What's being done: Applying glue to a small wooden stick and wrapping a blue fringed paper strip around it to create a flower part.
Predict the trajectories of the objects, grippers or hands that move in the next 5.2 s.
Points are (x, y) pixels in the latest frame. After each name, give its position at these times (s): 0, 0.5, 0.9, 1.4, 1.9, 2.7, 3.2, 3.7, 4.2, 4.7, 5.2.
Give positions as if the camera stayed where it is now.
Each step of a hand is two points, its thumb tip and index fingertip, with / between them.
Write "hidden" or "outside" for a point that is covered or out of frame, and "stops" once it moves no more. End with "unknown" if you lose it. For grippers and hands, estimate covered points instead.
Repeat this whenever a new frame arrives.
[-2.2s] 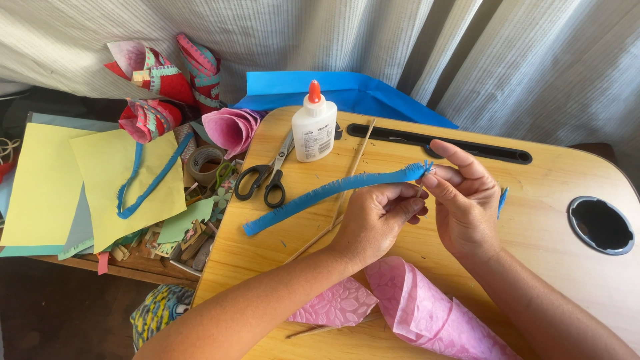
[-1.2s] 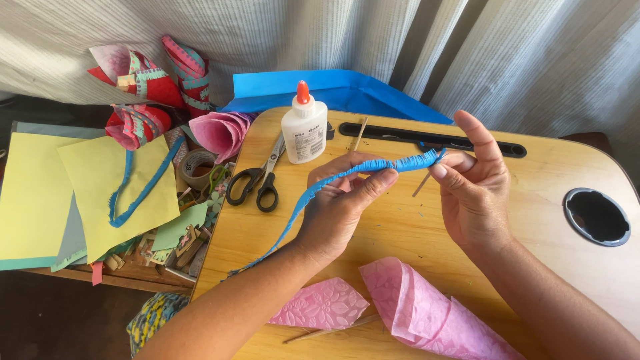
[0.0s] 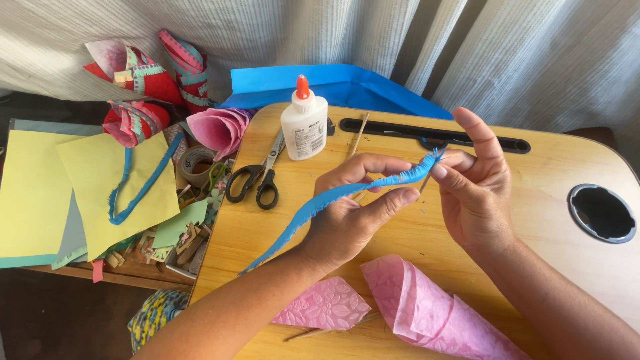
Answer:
blue fringed paper strip: (338, 192) (344, 193) (348, 197) (351, 205) (351, 210) (358, 208) (363, 207) (361, 191) (349, 160) (352, 173) (349, 183)
small wooden stick: (426, 180) (420, 188) (421, 189) (421, 189) (420, 193) hidden hidden hidden (422, 184) stops
left hand: (415, 191)/(406, 171) (412, 189)/(403, 181) (412, 194)/(402, 189) (411, 197)/(400, 193) (414, 200)/(403, 198) (407, 198)/(395, 199) (407, 193)/(395, 187) (423, 205)/(427, 190) (422, 197)/(419, 191) (418, 197)/(419, 194) (417, 198)/(419, 199)
right hand: (432, 172)/(463, 114) (425, 180)/(453, 116) (423, 185)/(448, 116) (426, 185)/(450, 115) (425, 189)/(449, 116) (429, 196)/(454, 114) (437, 190)/(463, 107) (435, 190)/(446, 116) (435, 179)/(450, 113) stops

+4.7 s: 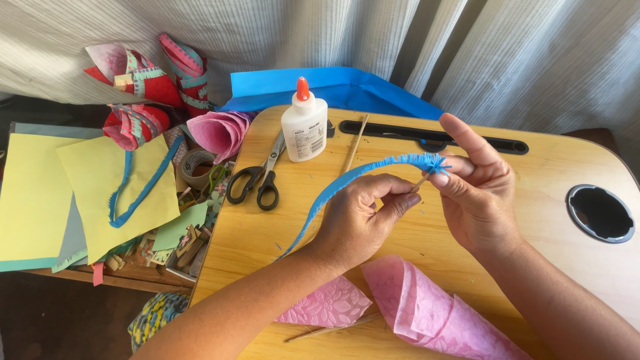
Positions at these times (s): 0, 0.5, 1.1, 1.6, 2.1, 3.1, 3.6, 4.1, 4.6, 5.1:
blue fringed paper strip: (352, 175) (349, 185) (343, 168) (348, 179) (348, 176) (344, 167) (300, 186) (360, 190) (366, 196) (369, 201)
small wooden stick: (419, 184) (421, 186) (421, 186) (421, 188) (420, 185) (415, 192) (413, 195) (409, 201) stops
left hand: (417, 198)/(419, 196) (416, 200)/(419, 200) (419, 199)/(427, 186) (420, 201)/(422, 198) (418, 200)/(421, 197) (398, 195)/(421, 170) (403, 186)/(418, 164) (394, 184)/(393, 132) (395, 191)/(398, 137) (397, 195)/(400, 139)
right hand: (436, 179)/(448, 120) (434, 180)/(449, 119) (433, 180)/(451, 117) (434, 181)/(455, 122) (439, 175)/(454, 116) (430, 177)/(456, 119) (426, 180)/(450, 119) (417, 189)/(441, 124) (412, 191)/(437, 123) (413, 196)/(443, 124)

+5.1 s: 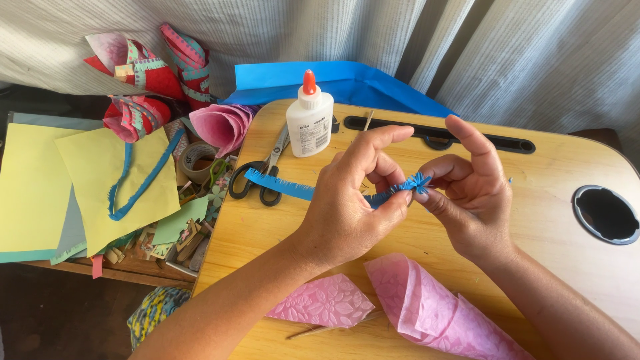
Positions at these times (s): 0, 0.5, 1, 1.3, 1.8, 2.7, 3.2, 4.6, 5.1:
blue fringed paper strip: (376, 199) (371, 179) (369, 178) (370, 187) (295, 192) (372, 187) (347, 177) (347, 169) (350, 172)
small wooden stick: (411, 199) (415, 194) (418, 196) (414, 204) (411, 207) (412, 201) (419, 187) stops
left hand: (405, 193)/(410, 136) (400, 185)/(401, 136) (394, 185)/(400, 134) (406, 194)/(398, 130) (403, 180)/(396, 125) (403, 179)/(400, 152) (415, 203)/(397, 212) (421, 204)/(414, 232) (419, 203)/(410, 227)
right hand: (420, 194)/(452, 121) (431, 179)/(464, 114) (431, 177)/(458, 114) (422, 185)/(447, 120) (419, 193)/(443, 125) (424, 187)/(454, 122) (434, 178)/(468, 112) (436, 174)/(477, 109) (440, 174)/(472, 106)

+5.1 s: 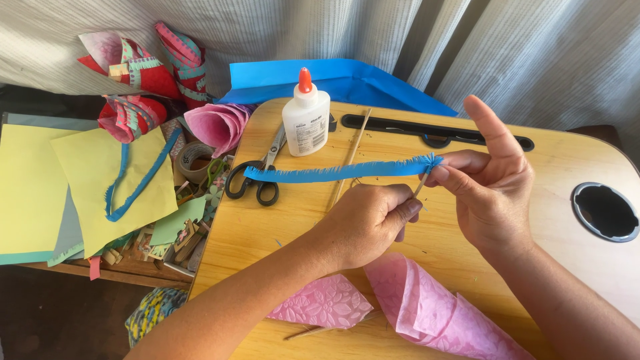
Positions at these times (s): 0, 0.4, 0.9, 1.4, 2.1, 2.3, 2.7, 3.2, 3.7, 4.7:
blue fringed paper strip: (348, 171) (345, 171) (346, 173) (365, 179) (387, 190) (387, 195) (387, 194) (391, 189) (380, 176) (385, 203)
small wooden stick: (421, 185) (419, 185) (420, 185) (435, 188) (440, 199) (439, 202) (443, 201) (443, 201) (435, 194) (430, 207)
left hand: (418, 202)/(408, 226) (418, 203)/(403, 222) (415, 205)/(401, 217) (430, 208)/(408, 226) (434, 216)/(445, 184) (434, 219)/(446, 189) (435, 220)/(443, 197) (439, 220)/(445, 196) (431, 216)/(415, 223) (431, 218)/(421, 240)
right hand: (438, 172)/(471, 103) (432, 181)/(483, 95) (436, 175)/(465, 105) (457, 179)/(511, 93) (463, 192)/(525, 108) (462, 198)/(526, 103) (462, 199)/(528, 104) (463, 197)/(532, 97) (458, 185)/(495, 100) (452, 186)/(473, 102)

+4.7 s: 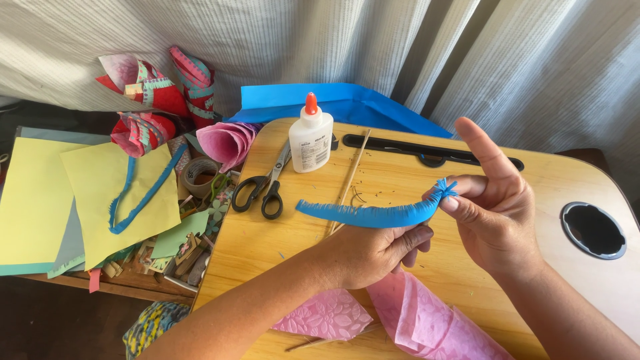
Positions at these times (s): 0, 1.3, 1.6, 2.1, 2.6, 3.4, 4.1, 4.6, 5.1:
blue fringed paper strip: (384, 217) (372, 202) (368, 202) (368, 207) (368, 201) (366, 191) (371, 209) (372, 212) (370, 185)
small wooden stick: (426, 221) (425, 209) (423, 208) (420, 206) (420, 200) (419, 200) (423, 207) (426, 207) (424, 203)
left hand: (428, 231)/(418, 252) (428, 228)/(426, 220) (426, 228)/(408, 243) (420, 216)/(413, 239) (421, 209)/(416, 213) (419, 216)/(429, 204) (423, 218)/(419, 237) (428, 225)/(413, 237) (421, 220)/(415, 236)
right hand: (446, 201)/(464, 126) (444, 198)/(467, 128) (441, 195)/(456, 128) (437, 192)/(463, 127) (432, 188)/(469, 131) (430, 194)/(453, 136) (437, 194)/(454, 129) (437, 195)/(467, 129) (435, 194)/(460, 132)

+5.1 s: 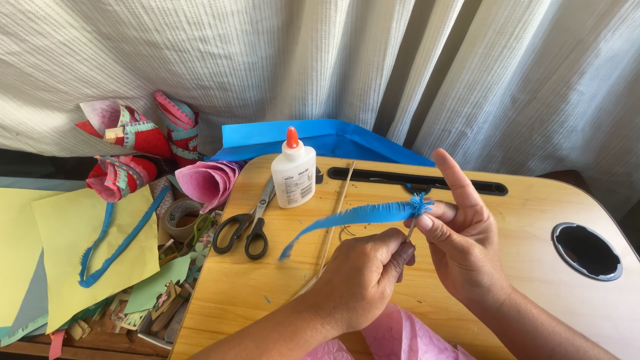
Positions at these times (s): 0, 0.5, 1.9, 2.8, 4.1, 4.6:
blue fringed paper strip: (355, 215) (365, 252) (366, 250) (364, 191) (370, 238) (364, 213)
small wooden stick: (411, 230) (411, 239) (416, 237) (410, 230) (417, 242) (414, 236)
left hand: (410, 248)/(405, 266) (412, 251)/(420, 238) (418, 246)/(414, 275) (413, 247)/(391, 264) (421, 253)/(417, 280) (416, 254)/(401, 269)
right hand: (421, 220)/(440, 157) (424, 222)/(435, 157) (427, 223)/(445, 153) (424, 219)/(458, 152) (427, 227)/(455, 159) (428, 223)/(473, 156)

